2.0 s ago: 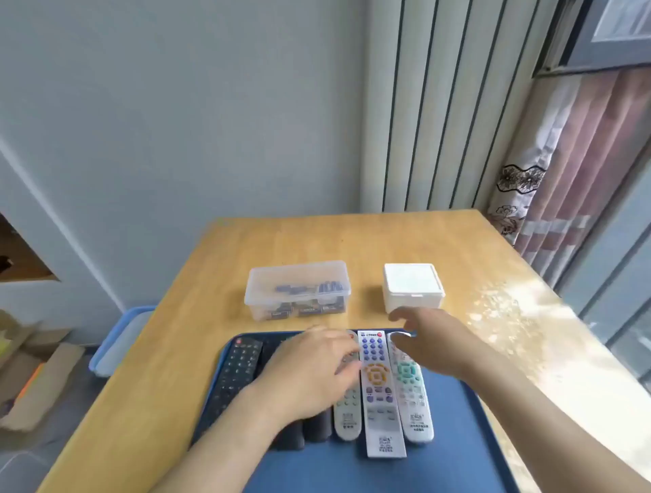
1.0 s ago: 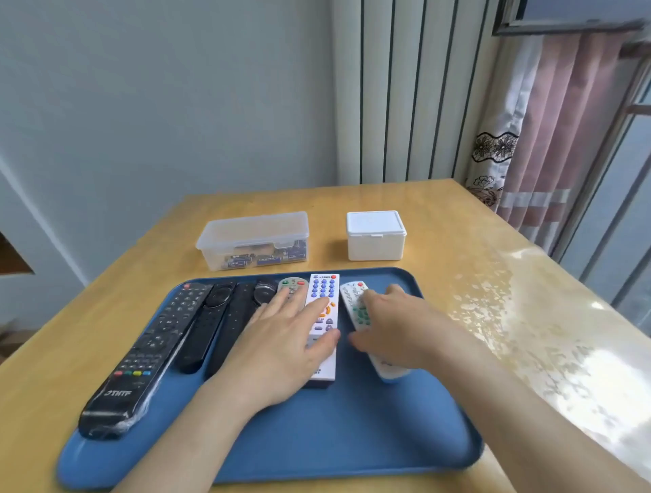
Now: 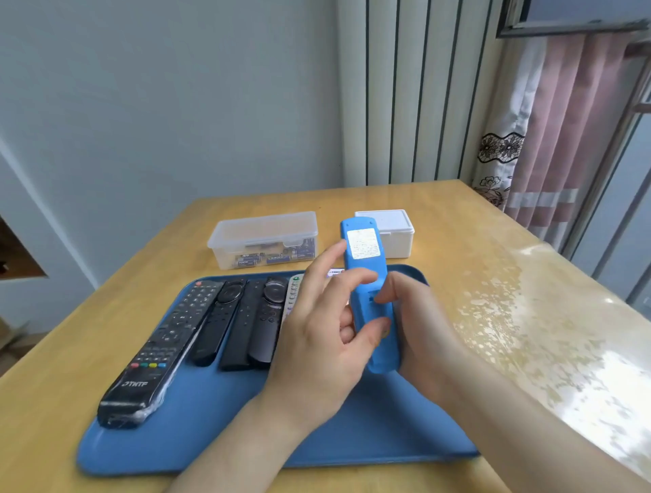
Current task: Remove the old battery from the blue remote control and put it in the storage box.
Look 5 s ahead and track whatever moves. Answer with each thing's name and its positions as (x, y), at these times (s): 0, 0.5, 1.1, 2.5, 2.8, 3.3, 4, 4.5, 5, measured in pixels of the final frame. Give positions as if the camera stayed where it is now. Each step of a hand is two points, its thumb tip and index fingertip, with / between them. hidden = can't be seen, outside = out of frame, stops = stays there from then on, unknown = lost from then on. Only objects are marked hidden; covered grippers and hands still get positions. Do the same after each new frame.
blue remote control with white face: (370, 293) (381, 291) (410, 276) (359, 265) (356, 264) (330, 276) (357, 283) (382, 324) (377, 323)
blue battery cover: (380, 323) (390, 327) (375, 326) (414, 375) stops
red and black battery: hidden hidden (396, 298) (358, 291) (356, 290) (347, 304) (371, 266) (384, 285) (380, 286)
red and black battery: hidden hidden (405, 301) (369, 290) (367, 290) (356, 301) (363, 264) (376, 285) (372, 286)
left hand: (384, 320)/(379, 280) (403, 360)/(381, 297) (388, 329)/(373, 333) (348, 276)/(347, 280) (355, 299)/(342, 254) (349, 290)/(317, 218) (363, 302)/(356, 268) (399, 327)/(390, 297) (392, 327)/(386, 296)
right hand: (369, 305)/(331, 291) (380, 301)/(369, 307) (396, 284)/(383, 268) (369, 286)/(334, 278) (366, 302)/(331, 268) (359, 307)/(323, 260) (368, 263)/(357, 250) (381, 266)/(359, 272) (378, 272)/(357, 277)

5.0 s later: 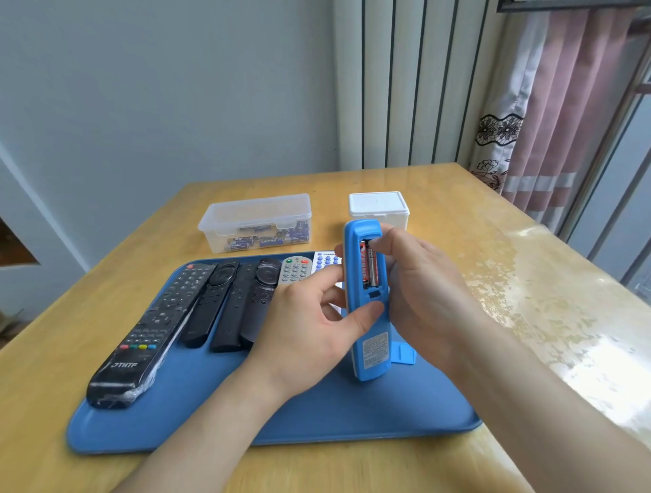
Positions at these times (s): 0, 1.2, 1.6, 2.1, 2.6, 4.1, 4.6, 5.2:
blue remote control with white face: (367, 299) (377, 305) (377, 302) (383, 302) (381, 312) (376, 233) (369, 237) (385, 240)
red and black battery: (372, 264) (380, 266) (383, 264) (394, 270) (368, 276) (370, 262) (373, 278) (381, 288)
red and black battery: (364, 264) (371, 266) (374, 264) (385, 270) (359, 280) (379, 263) (382, 278) (388, 289)
left hand: (384, 305)/(378, 274) (399, 309)/(367, 235) (401, 308)/(374, 227) (400, 301)/(391, 222) (368, 259)/(341, 217) (377, 280)/(349, 277) (396, 298)/(362, 288) (400, 307)/(368, 286)
right hand: (371, 250)/(349, 256) (380, 257)/(348, 243) (381, 246)/(355, 244) (385, 242)/(363, 239) (363, 273)/(321, 255) (371, 250)/(347, 253) (369, 258)/(365, 261) (387, 278)/(378, 261)

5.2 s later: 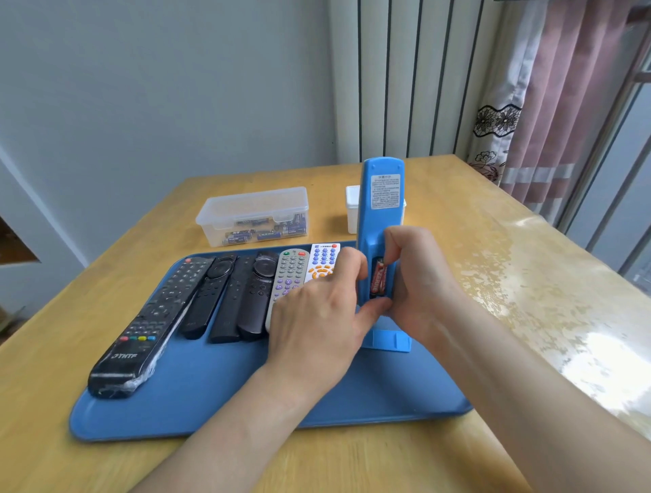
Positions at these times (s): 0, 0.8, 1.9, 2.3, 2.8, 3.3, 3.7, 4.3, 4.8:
blue remote control with white face: (379, 230) (363, 240) (324, 241) (368, 273) (361, 289) (361, 314) (359, 320) (367, 298) (380, 303)
red and black battery: (376, 278) hidden (235, 245) (318, 282) hidden hidden hidden (300, 253) (326, 258)
red and black battery: (384, 278) (375, 267) (362, 226) (368, 235) (347, 251) (339, 276) (339, 284) (360, 261) (383, 256)
left hand: (395, 295)/(363, 275) (316, 247)/(319, 243) (274, 224)/(267, 242) (369, 273)/(345, 288) (334, 255)/(334, 199) (351, 270)/(336, 239) (338, 250)/(328, 243) (342, 234)/(355, 227) (391, 272)/(384, 220)
right hand: (382, 267)/(373, 251) (357, 251)/(329, 239) (369, 228)/(358, 210) (365, 221)/(354, 200) (351, 231)/(332, 212) (345, 239)/(321, 248) (343, 245)/(322, 258) (353, 242)/(327, 235) (379, 247)/(351, 223)

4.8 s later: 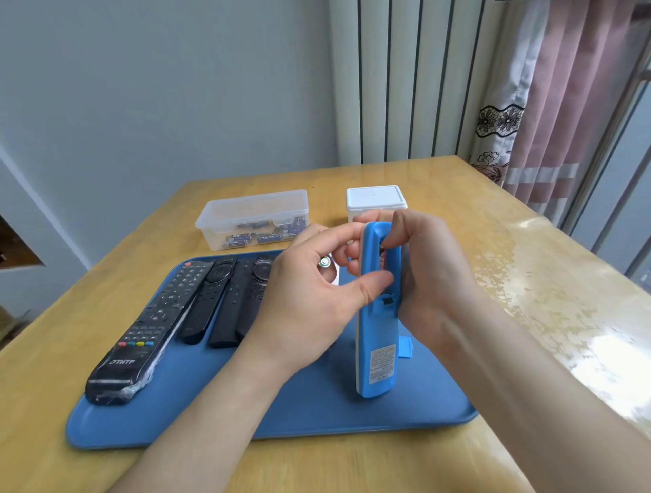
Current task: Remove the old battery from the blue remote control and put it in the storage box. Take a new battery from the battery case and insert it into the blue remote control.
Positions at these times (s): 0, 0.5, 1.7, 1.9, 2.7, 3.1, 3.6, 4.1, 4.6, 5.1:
blue remote control with white face: (378, 309) (359, 307) (389, 308) stops
red and black battery: (324, 262) (305, 253) hidden hidden hidden hidden hidden hidden hidden hidden
red and black battery: (382, 260) (343, 244) hidden hidden hidden hidden hidden hidden hidden hidden
small white lidded storage box: (376, 201) (376, 201) (378, 197) (379, 202) (371, 216) (374, 216) (364, 215) stops
left hand: (390, 276)/(383, 223) (337, 225)/(343, 236) (374, 216)/(352, 205) (364, 215)/(342, 209) (352, 160)/(335, 145) (365, 169)/(379, 169) (347, 195)/(363, 196) (227, 233)/(245, 206) (221, 228)/(227, 216) (222, 159)/(224, 152)
right hand: (378, 251)/(350, 227) (356, 254)/(336, 225) (374, 229)/(381, 184) (369, 226)/(379, 190) (380, 239)/(382, 192) (381, 235)/(388, 191) (374, 185)/(380, 169) (287, 220)/(276, 195) (279, 209)/(281, 211) (286, 214)/(295, 178)

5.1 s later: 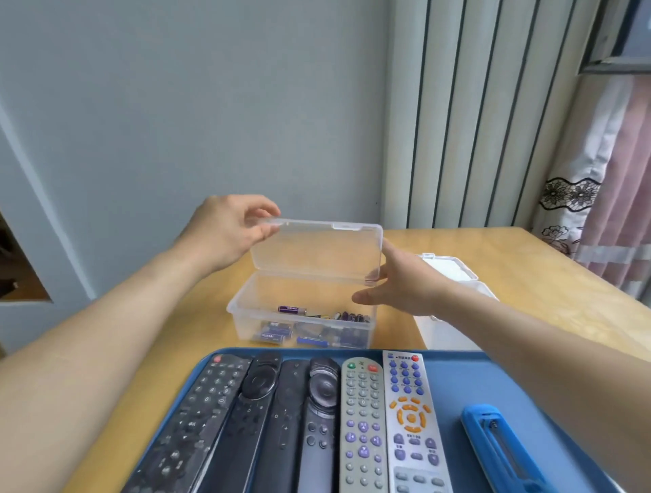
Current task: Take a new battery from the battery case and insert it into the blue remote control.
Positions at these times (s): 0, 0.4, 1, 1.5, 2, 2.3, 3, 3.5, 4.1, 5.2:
blue remote control with white face: (512, 459) (512, 459) (512, 459) (512, 459) (512, 459) (512, 459) (512, 459) outside (515, 422) (482, 432)
dark blue and silver battery: hidden hidden hidden (353, 284) (378, 283) (392, 265) (463, 342) (492, 452) (499, 430) (479, 404)
dark blue and silver battery: hidden hidden hidden hidden hidden (366, 293) (470, 358) (486, 465) hidden hidden
left hand: (278, 226)/(282, 218) (291, 266)/(324, 212) (299, 274)/(321, 276) (352, 319)/(348, 320) (364, 321)/(375, 315) (370, 291)/(363, 283) (459, 339)/(455, 327) (499, 435)/(502, 432) (489, 399)/(482, 388) (461, 386)/(471, 357)
right hand: (349, 299)/(359, 252) (352, 290)/(341, 247) (340, 309)/(324, 316) (356, 287)/(355, 286) (377, 268)/(371, 273) (387, 259)/(375, 258) (498, 354)/(465, 338) outside/(528, 484) (514, 455)/(503, 407) (528, 380)/(497, 435)

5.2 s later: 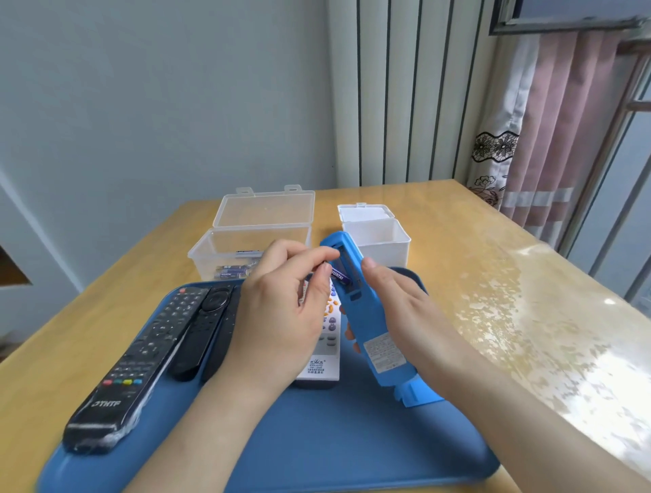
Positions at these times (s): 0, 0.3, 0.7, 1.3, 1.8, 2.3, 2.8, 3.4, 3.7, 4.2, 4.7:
blue remote control with white face: (366, 310) (362, 317) (362, 314) (354, 319) (365, 321) (371, 314) (367, 314) (354, 313) (348, 321) (348, 333) (349, 331)
dark blue and silver battery: (339, 274) (331, 272) (337, 259) (329, 288) (338, 272) (356, 269) (352, 268) (329, 262) (318, 269) (325, 297) (328, 295)
dark blue and silver battery: hidden hidden hidden hidden (318, 301) (324, 270) (344, 276) (339, 265) (328, 267) (332, 283) (335, 279)
left hand: (325, 263)/(336, 248) (328, 265)/(332, 253) (343, 266)/(346, 256) (326, 254)/(327, 237) (314, 306)/(313, 236) (337, 270)/(348, 249) (346, 274)/(349, 254) (347, 283)/(327, 227) (330, 292)/(329, 241) (320, 279)/(327, 254) (322, 269)/(323, 249)
right hand: (364, 254)/(340, 285) (355, 262)/(325, 287) (348, 259)/(339, 299) (334, 281)/(318, 288) (332, 294)/(326, 294) (334, 292)/(333, 285) (340, 302)/(333, 283) (340, 319)/(311, 282) (324, 288)/(309, 283) (328, 292)/(324, 299) (331, 286)/(319, 293)

